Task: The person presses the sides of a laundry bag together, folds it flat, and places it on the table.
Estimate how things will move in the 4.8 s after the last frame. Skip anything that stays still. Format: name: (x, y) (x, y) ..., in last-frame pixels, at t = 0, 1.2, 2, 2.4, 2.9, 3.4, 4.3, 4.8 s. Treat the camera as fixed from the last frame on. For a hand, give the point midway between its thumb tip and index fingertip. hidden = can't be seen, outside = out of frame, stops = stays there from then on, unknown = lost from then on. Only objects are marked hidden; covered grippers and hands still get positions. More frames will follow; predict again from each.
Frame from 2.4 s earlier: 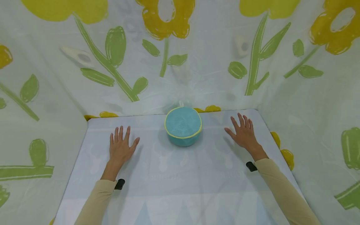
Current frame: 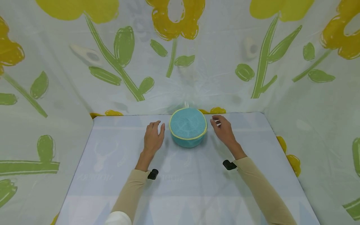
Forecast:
round turquoise mesh laundry bag with yellow trim: (188, 126) (188, 127) (189, 131) (189, 134) (190, 139) (190, 144) (190, 154) (190, 156)
left hand: (161, 123) (170, 125) (170, 129) (170, 131) (170, 136) (170, 142) (169, 151) (170, 153)
right hand: (210, 119) (204, 122) (205, 125) (205, 128) (207, 132) (207, 138) (207, 147) (206, 150)

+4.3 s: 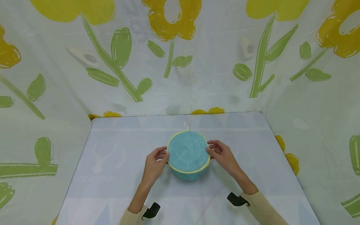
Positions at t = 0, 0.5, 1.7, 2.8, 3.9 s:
left hand: (167, 151) (169, 153) (169, 155) (175, 157) (178, 160)
right hand: (206, 147) (205, 150) (202, 151) (197, 154) (195, 158)

